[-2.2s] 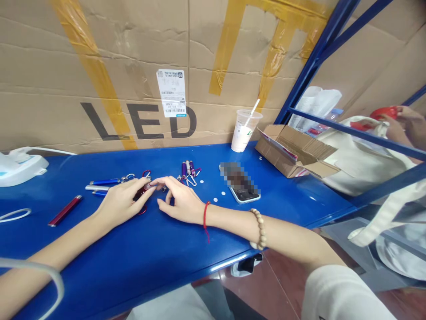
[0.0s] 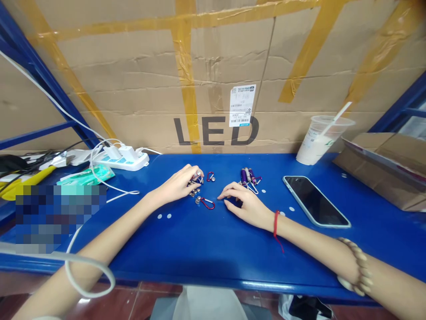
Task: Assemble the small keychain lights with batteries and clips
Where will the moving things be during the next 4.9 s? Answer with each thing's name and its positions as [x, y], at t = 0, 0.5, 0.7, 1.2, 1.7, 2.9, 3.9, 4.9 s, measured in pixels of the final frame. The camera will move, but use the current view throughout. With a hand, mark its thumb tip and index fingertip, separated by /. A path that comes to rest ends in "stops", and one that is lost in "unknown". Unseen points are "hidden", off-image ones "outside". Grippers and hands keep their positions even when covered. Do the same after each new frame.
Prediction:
red keychain flashlight: [196, 179] [200, 181] [202, 187] [200, 189] [216, 197] [218, 198] stops
left hand: [201, 184]/[203, 179] [207, 184]/[205, 184] [221, 194]/[205, 189] [224, 193]/[205, 189] [223, 199]/[221, 204] [222, 200]/[226, 201] stops
right hand: [227, 201]/[218, 200] [224, 198]/[217, 195] [225, 196]/[220, 191] [223, 199]/[221, 197] [230, 191]/[225, 189] [229, 195]/[226, 194] [225, 197]/[225, 199] [226, 195]/[225, 195]

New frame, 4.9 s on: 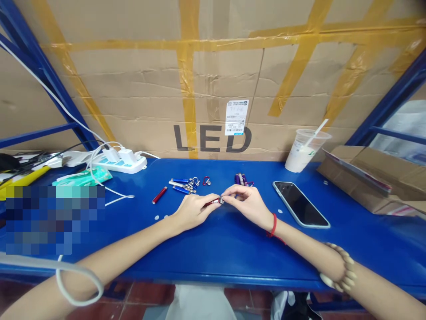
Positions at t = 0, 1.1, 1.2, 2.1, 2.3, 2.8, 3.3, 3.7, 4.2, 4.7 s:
left hand: [219, 202]/[219, 201] [218, 200]/[222, 197] [218, 200]/[222, 197] [220, 211]/[221, 208] [219, 210]/[221, 207] [219, 207]/[220, 203] [219, 207]/[221, 197] [217, 202]/[222, 198] [221, 210]/[219, 212] [219, 212]/[220, 214]
right hand: [222, 196]/[220, 197] [227, 192]/[222, 192] [225, 195]/[221, 194] [219, 210]/[227, 214] [218, 209]/[226, 211] [221, 202]/[222, 198] [222, 198]/[222, 197] [225, 202]/[221, 202] [226, 207]/[224, 208] [222, 210]/[225, 211]

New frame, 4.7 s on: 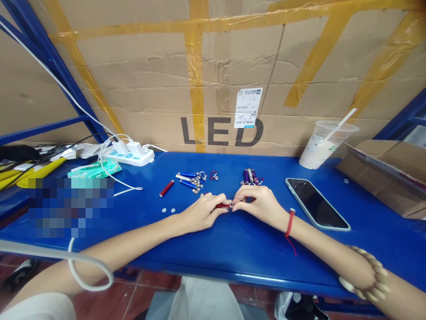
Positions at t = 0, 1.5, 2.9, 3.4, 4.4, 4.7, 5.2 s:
red keychain flashlight: [222, 206] [220, 195] [208, 187] [212, 192] [207, 186] [207, 188] [209, 191]
red carabiner clip: hidden hidden [223, 198] [224, 187] [226, 190] [228, 194] [228, 198]
left hand: [226, 208]/[228, 209] [228, 196]/[229, 190] [219, 187]/[212, 189] [228, 193]/[222, 197] [224, 188]/[213, 193] [223, 191]/[212, 191] [223, 192]/[213, 194]
right hand: [230, 206]/[233, 207] [238, 181]/[237, 186] [226, 202]/[224, 203] [228, 193]/[224, 194] [228, 195]/[229, 195] [227, 202]/[225, 192] [227, 204]/[224, 197]

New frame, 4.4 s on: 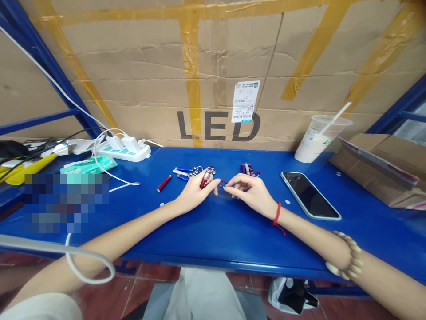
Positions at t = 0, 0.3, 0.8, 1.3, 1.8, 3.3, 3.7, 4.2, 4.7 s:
red keychain flashlight: [204, 180] [204, 182] [207, 185] [208, 187] [214, 186] [210, 187] [209, 186] stops
red carabiner clip: [223, 184] [225, 188] [225, 192] [226, 194] [228, 181] [227, 183] [226, 182] [229, 186] [226, 190]
left hand: [221, 182]/[210, 187] [221, 185]/[209, 185] [220, 185]/[210, 188] [221, 187]/[212, 191] [219, 186]/[215, 194] [226, 191]/[221, 186] [225, 189]/[217, 186] [226, 192]/[215, 185] [223, 192]/[219, 187]
right hand: [225, 189]/[226, 189] [224, 196]/[222, 186] [224, 198]/[221, 191] [225, 197]/[222, 195] [230, 185]/[228, 188] [230, 187]/[225, 186] [229, 186]/[223, 186] [228, 188]/[227, 186] [225, 195]/[224, 186]

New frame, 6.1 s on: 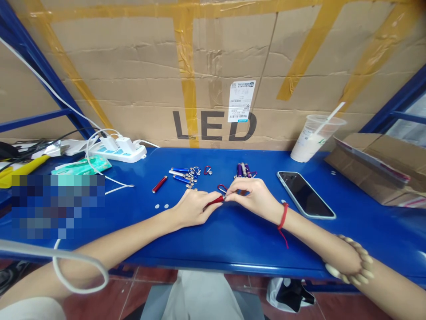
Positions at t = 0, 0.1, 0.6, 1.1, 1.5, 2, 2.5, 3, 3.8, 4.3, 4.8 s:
red keychain flashlight: [215, 202] [215, 203] [218, 204] [218, 203] [216, 199] [214, 193] [215, 192] [216, 199] [217, 193] [214, 191] [216, 197]
left hand: [220, 203]/[220, 201] [221, 204]/[220, 202] [222, 207]/[222, 201] [222, 206]/[223, 199] [221, 201]/[221, 197] [219, 196]/[218, 193] [220, 194]/[223, 191] [220, 201]/[223, 199] [221, 196]/[224, 192] [219, 193]/[225, 189] [221, 198]/[222, 200]
right hand: [224, 197]/[227, 199] [224, 198]/[228, 202] [221, 204]/[228, 206] [221, 206]/[231, 208] [219, 201]/[230, 202] [219, 192]/[226, 196] [224, 190]/[224, 191] [223, 195]/[227, 198] [222, 194]/[228, 202] [226, 189]/[225, 188] [223, 197]/[226, 198]

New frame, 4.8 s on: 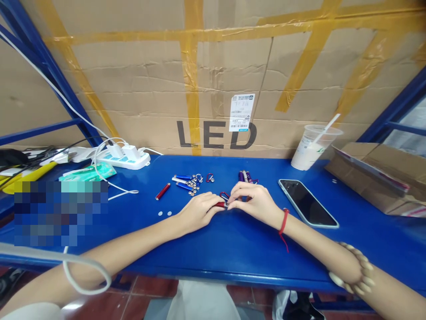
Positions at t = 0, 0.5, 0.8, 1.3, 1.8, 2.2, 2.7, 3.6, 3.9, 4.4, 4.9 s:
left hand: [223, 206]/[224, 208] [221, 208]/[223, 208] [222, 208]/[224, 206] [224, 205]/[224, 203] [222, 199]/[227, 197] [224, 204]/[227, 202] [220, 206]/[225, 209] [223, 207]/[224, 208] [223, 206]/[223, 206] [223, 203]/[223, 199] [222, 201]/[220, 196]
right hand: [226, 204]/[229, 206] [223, 204]/[227, 208] [222, 206]/[230, 212] [224, 202]/[229, 207] [226, 195]/[226, 190] [229, 198]/[229, 198] [225, 205]/[229, 206] [225, 205]/[228, 204] [226, 203]/[227, 201] [227, 200]/[225, 195] [227, 199]/[227, 193]

